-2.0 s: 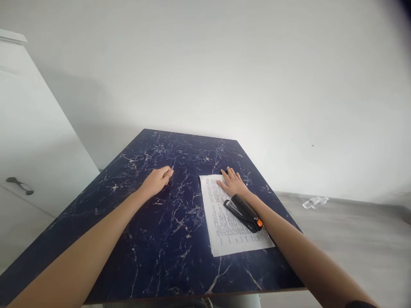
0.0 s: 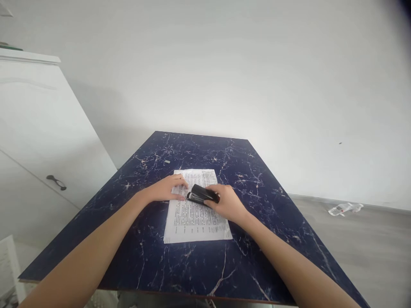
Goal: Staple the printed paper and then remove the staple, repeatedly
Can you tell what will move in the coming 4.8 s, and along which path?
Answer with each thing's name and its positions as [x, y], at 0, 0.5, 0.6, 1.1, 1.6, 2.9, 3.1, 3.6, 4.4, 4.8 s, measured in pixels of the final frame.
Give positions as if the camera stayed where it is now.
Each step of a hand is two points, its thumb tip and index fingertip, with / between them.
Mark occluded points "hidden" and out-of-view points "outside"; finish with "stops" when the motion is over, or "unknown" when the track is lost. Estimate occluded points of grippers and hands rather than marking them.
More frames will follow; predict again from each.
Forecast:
black stapler with orange button: [204, 195] [200, 189] [200, 189] [202, 188] [202, 187] [204, 182] [202, 187] stops
left hand: [186, 199]/[188, 190] [185, 199]/[188, 188] [185, 199]/[188, 188] [185, 198]/[188, 187] [185, 198]/[187, 187] [179, 169]/[179, 170] [175, 165]/[177, 166] [197, 196]/[192, 195] [168, 171]/[171, 164] [165, 170]/[170, 165]
right hand: [206, 202]/[204, 196] [205, 190]/[198, 182] [205, 189]/[197, 180] [218, 183]/[210, 181] [216, 185]/[208, 177] [211, 187]/[208, 181] [205, 193]/[207, 187] [202, 197]/[195, 192] [243, 182]/[239, 180] [238, 181]/[235, 173]

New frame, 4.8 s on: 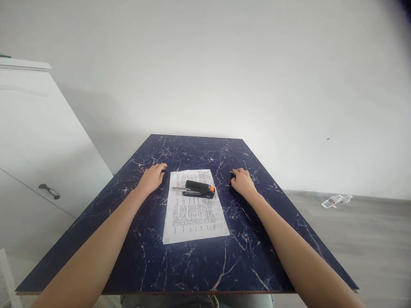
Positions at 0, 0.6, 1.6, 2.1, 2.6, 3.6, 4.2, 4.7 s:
black stapler with orange button: [199, 189] [199, 189] [199, 189] [199, 189] [199, 189] [197, 190] [209, 178] [221, 176]
left hand: [163, 172]/[168, 167] [172, 173]/[174, 173] [184, 193]/[184, 189] [183, 193]/[183, 189] [174, 191]/[178, 189] [184, 189]/[188, 187] [175, 177]/[167, 174] [176, 178]/[175, 179]
right hand: [236, 179]/[232, 172] [234, 178]/[230, 173] [234, 179]/[231, 174] [234, 178]/[231, 172] [219, 177]/[215, 177] [202, 193]/[197, 185] [212, 181]/[211, 175] [221, 179]/[222, 173]

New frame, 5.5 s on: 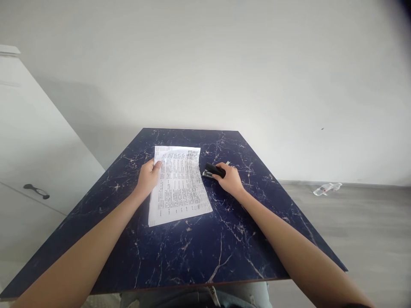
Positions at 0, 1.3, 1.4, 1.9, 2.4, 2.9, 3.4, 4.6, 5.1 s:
black stapler with orange button: [215, 172] [206, 192] [207, 192] [205, 191] [205, 191] [204, 192] [206, 189] [207, 181] [193, 198]
printed paper sheets: [179, 184] [168, 177] [167, 177] [168, 177] [167, 177] [168, 176] [168, 176] hidden [196, 202]
left hand: [160, 161]/[164, 161] [151, 158]/[155, 156] stops
right hand: [215, 175]/[214, 169] [208, 198]/[203, 192] [208, 198]/[203, 192] [207, 197]/[205, 192] [205, 198]/[204, 192] [211, 170]/[207, 151] [188, 188]/[183, 178] [207, 184]/[207, 180] [199, 204]/[195, 197]

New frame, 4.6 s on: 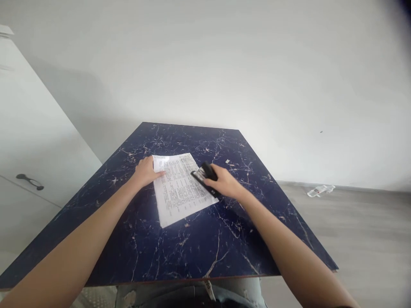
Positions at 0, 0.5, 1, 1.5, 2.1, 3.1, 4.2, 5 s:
black stapler with orange button: [207, 179] [193, 195] [227, 203] [231, 205] [186, 194] [186, 197] [189, 178] [190, 179]
printed paper sheets: hidden [195, 199] [228, 206] [230, 203] [185, 194] [186, 196] [189, 199] [189, 199]
right hand: [206, 182]/[207, 177] [198, 201]/[195, 194] [229, 208]/[227, 197] [231, 168]/[232, 163] [172, 163]/[186, 154] [180, 168]/[174, 162] [194, 180]/[186, 170] [205, 180]/[188, 171]

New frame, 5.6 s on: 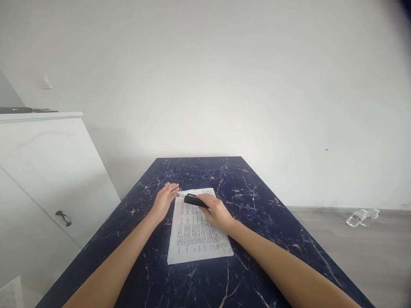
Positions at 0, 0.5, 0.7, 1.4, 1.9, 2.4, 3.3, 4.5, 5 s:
small strip of staples: hidden hidden hidden [213, 183] [228, 186] [228, 186] [229, 187] hidden hidden
left hand: [174, 184]/[181, 187] [178, 191]/[179, 194] [173, 187]/[175, 189] [172, 187]/[173, 189] [167, 193]/[168, 190] [159, 194]/[166, 191] [177, 189]/[178, 191] [187, 203]/[187, 197] [184, 203]/[185, 197]
right hand: [202, 207]/[194, 199] [205, 203]/[195, 196] [202, 207]/[200, 200] [216, 188]/[213, 187] [234, 191]/[230, 186] [235, 190]/[230, 187] [233, 188]/[230, 187] stops

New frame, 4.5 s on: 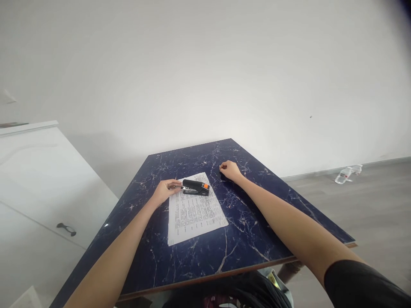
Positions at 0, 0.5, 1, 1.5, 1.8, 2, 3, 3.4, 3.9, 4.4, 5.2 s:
black stapler with orange button: [196, 187] [196, 187] [197, 187] [196, 189] [196, 190] [196, 191] [217, 173] [213, 183] [211, 189] stops
printed paper sheets: [193, 208] [193, 208] [193, 208] [193, 208] [193, 208] [193, 208] [178, 200] [169, 188] [170, 194] stops
left hand: [182, 189]/[182, 184] [179, 190]/[179, 185] [179, 191]/[177, 187] [185, 193]/[185, 194] [186, 194]/[184, 188] [187, 194]/[184, 188] [170, 182]/[170, 182] [160, 175]/[161, 174] [160, 178]/[159, 178] stops
right hand: [223, 170]/[220, 170] [222, 168]/[220, 169] [192, 190]/[194, 186] [191, 192]/[193, 190] [191, 192]/[193, 190] [191, 192]/[193, 191] [215, 175]/[216, 173] [210, 189]/[208, 185] [209, 197]/[205, 193] [212, 196]/[206, 190] [212, 199]/[206, 194]

